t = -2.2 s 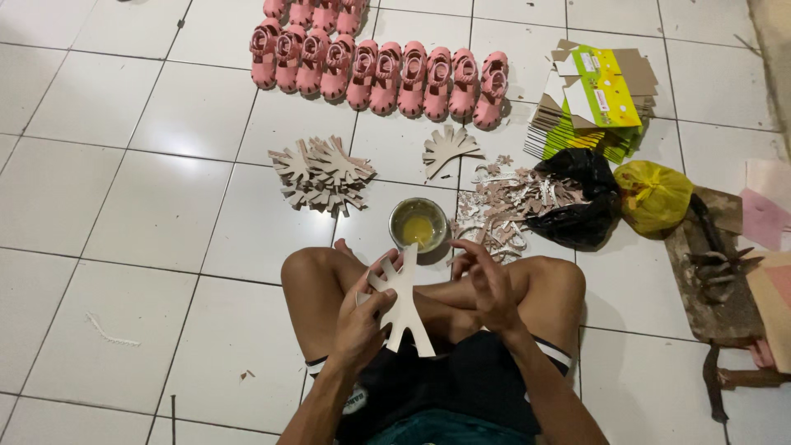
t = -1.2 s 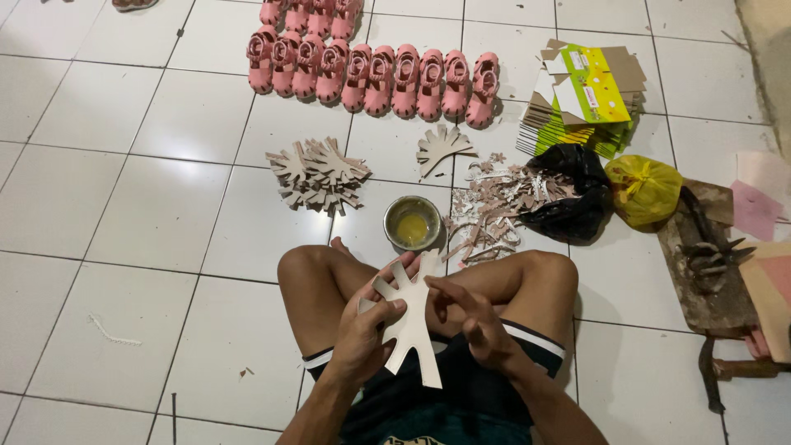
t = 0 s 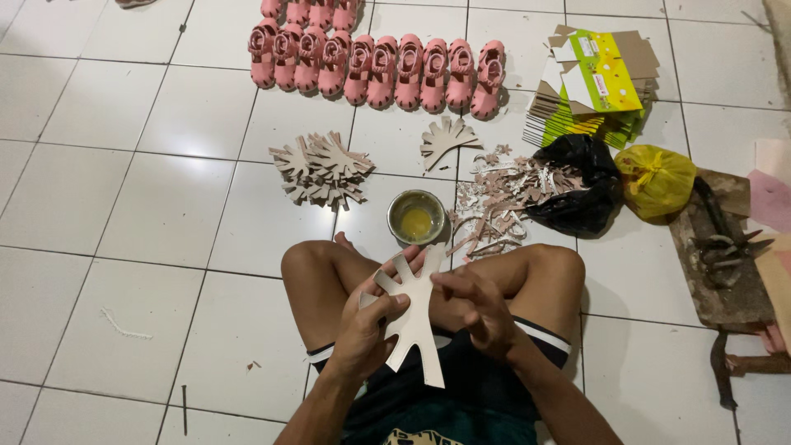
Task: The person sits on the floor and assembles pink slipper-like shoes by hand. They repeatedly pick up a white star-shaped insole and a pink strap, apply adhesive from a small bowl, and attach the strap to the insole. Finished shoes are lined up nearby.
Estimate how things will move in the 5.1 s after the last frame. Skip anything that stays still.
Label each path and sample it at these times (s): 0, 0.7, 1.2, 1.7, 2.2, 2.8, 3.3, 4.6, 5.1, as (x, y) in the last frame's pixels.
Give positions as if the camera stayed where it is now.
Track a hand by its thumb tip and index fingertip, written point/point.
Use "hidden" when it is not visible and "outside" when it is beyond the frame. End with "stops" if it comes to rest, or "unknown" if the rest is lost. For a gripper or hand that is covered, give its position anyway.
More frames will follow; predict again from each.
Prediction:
white star-shaped insole: (414, 311) (417, 259) (418, 265) (414, 261) (407, 250) (409, 244) (408, 244) (399, 230) (381, 228)
left hand: (403, 299)/(414, 251) (414, 278)/(417, 277) (410, 285)/(417, 290) (407, 281)/(414, 286) (401, 273)/(406, 278) (409, 275)/(416, 275) (407, 275)/(415, 278) (404, 263)/(410, 266) (380, 244)/(380, 240)
right hand: (471, 318)/(438, 276) (436, 308)/(443, 266) (451, 292)/(442, 264) (444, 287)/(433, 259) (450, 314)/(430, 290) (443, 298)/(426, 271) (441, 297)/(425, 276) (446, 300)/(430, 274) (488, 259)/(495, 233)

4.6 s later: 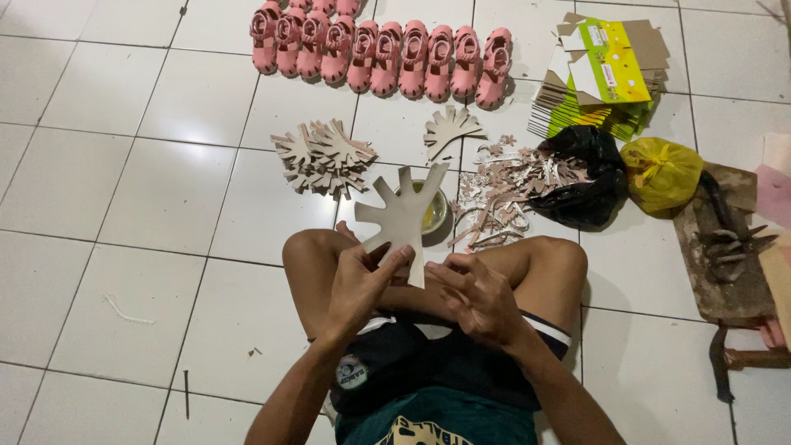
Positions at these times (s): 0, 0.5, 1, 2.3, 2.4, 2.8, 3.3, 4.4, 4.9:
white star-shaped insole: (402, 219) (383, 217) (401, 247) (433, 279) (436, 281) (446, 279) (444, 280) (438, 273) (438, 269)
thin pink strap: hidden hidden hidden (524, 221) (526, 220) (496, 230) (450, 251) (442, 257) (440, 252)
left hand: (406, 252)/(412, 255) (382, 233)/(382, 229) (399, 261)/(396, 248) (418, 254)/(424, 245) (421, 256)/(425, 246) (432, 249)/(433, 237) (434, 244)/(437, 241) (428, 235)/(425, 226) (422, 227)/(421, 219)
right hand: (448, 290)/(432, 264) (490, 250)/(498, 224) (487, 205)/(520, 178) (534, 232)/(559, 198) (533, 234)/(560, 199) (506, 250)/(533, 202) (463, 274)/(485, 220) (458, 282)/(478, 238) (455, 279)/(468, 240)

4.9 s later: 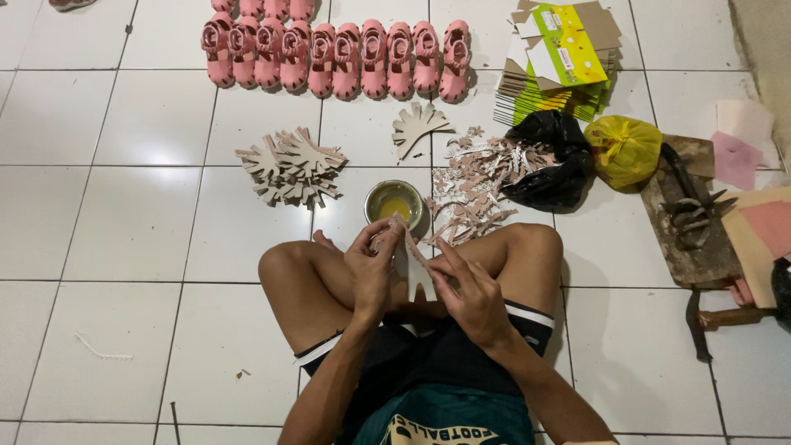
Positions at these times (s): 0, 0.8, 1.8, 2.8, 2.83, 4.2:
left hand: (397, 230)/(394, 220) (400, 232)/(398, 224) (408, 248)/(403, 244) (419, 263)/(419, 250) (419, 263)/(419, 251) (416, 257)/(416, 247)
right hand: (434, 277)/(442, 238) (426, 269)/(434, 229) (441, 255)/(468, 206) (448, 248)/(468, 208) stops

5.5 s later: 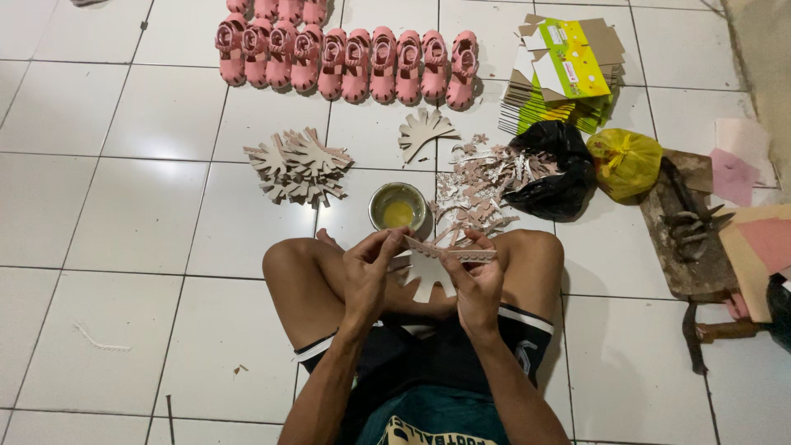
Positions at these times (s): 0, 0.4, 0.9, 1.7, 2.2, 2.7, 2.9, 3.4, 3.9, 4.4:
white star-shaped insole: (428, 269) (429, 267) (421, 266) (414, 262) (415, 283) (304, 152) (311, 155) stops
thin pink strap: (439, 252) (432, 250) (417, 250) (423, 250) (428, 275) (317, 152) stops
left hand: (394, 237)/(406, 229) (420, 252)/(424, 245) (403, 252)/(406, 246) (414, 264)/(407, 255) (421, 287)/(411, 270) (344, 177)/(333, 164) (441, 260)/(448, 255) (450, 244)/(447, 240) (409, 147)/(400, 131) (403, 142)/(398, 137)
right hand: (447, 256)/(467, 231) (441, 254)/(461, 227) (467, 248)/(489, 226) (423, 254)/(437, 220) (440, 241)/(454, 210) (452, 233)/(469, 203) (453, 230)/(471, 194) (476, 220)/(472, 204) (457, 212)/(470, 190) (461, 203)/(464, 192)

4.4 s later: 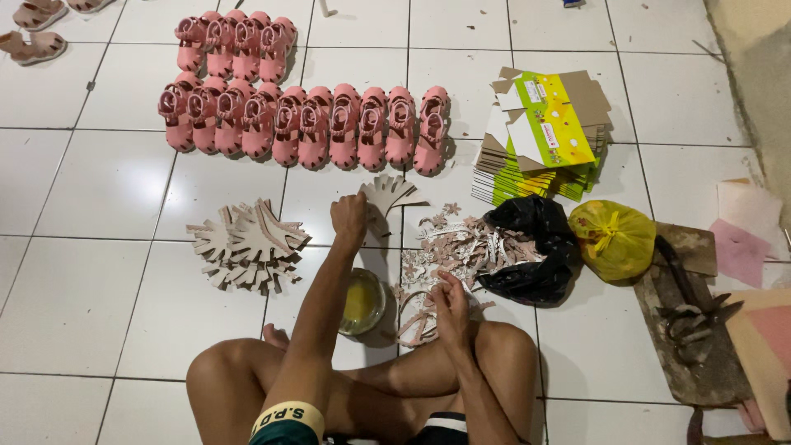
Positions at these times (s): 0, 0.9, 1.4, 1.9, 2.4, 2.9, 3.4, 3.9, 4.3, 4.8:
white star-shaped insole: (382, 198) (377, 199) (368, 191) (306, 307) (306, 376) (309, 387) (319, 398) outside outside outside
left hand: (371, 202)/(365, 197) (370, 202)/(359, 202) (343, 179)/(346, 183) (309, 308)/(294, 302) (311, 354)/(313, 343) (311, 366)/(319, 337) (324, 373)/(329, 333) (334, 407)/(347, 354) (332, 417)/(346, 359) (322, 415)/(340, 354)
right hand: (432, 275)/(436, 260) (415, 286)/(429, 259) (433, 271)/(442, 250) (419, 278)/(426, 257) (361, 322)/(377, 273) (352, 321)/(367, 287) (392, 339)/(397, 308) (422, 392)/(385, 327) (417, 417)/(385, 341) outside/(362, 394)

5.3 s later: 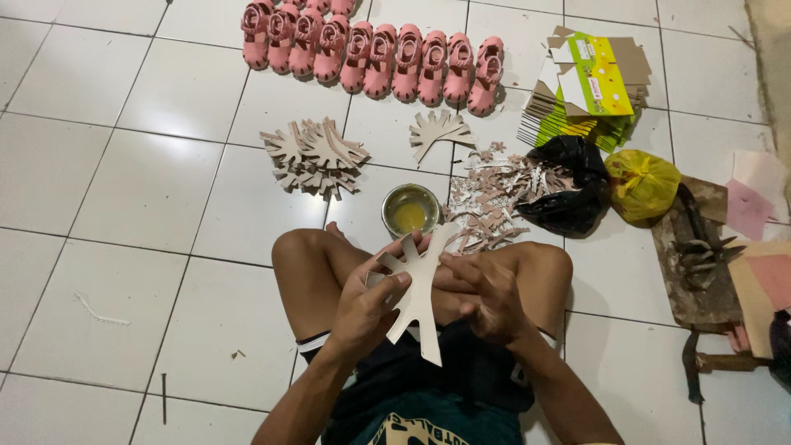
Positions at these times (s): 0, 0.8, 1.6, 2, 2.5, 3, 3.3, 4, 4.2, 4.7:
white star-shaped insole: (418, 287) (412, 266) (410, 236) (415, 236) (406, 224) (406, 216) (396, 205) (384, 207) (398, 210) (387, 214)
left hand: (406, 277)/(417, 237) (401, 257)/(404, 222) (406, 266)/(414, 262) (410, 266)/(419, 262) (405, 251)/(411, 248) (400, 244)/(401, 228) (394, 234)/(402, 225) (388, 223)/(389, 213) (390, 212)/(393, 212) (387, 207)/(381, 204)
right hand: (463, 309)/(443, 259) (446, 314)/(438, 274) (435, 287)/(428, 263) (437, 276)/(429, 247) (441, 294)/(428, 275) (433, 279)/(421, 250) (437, 295)/(424, 274) (510, 244)/(528, 222) (511, 221)/(545, 194) (456, 209)/(460, 175)

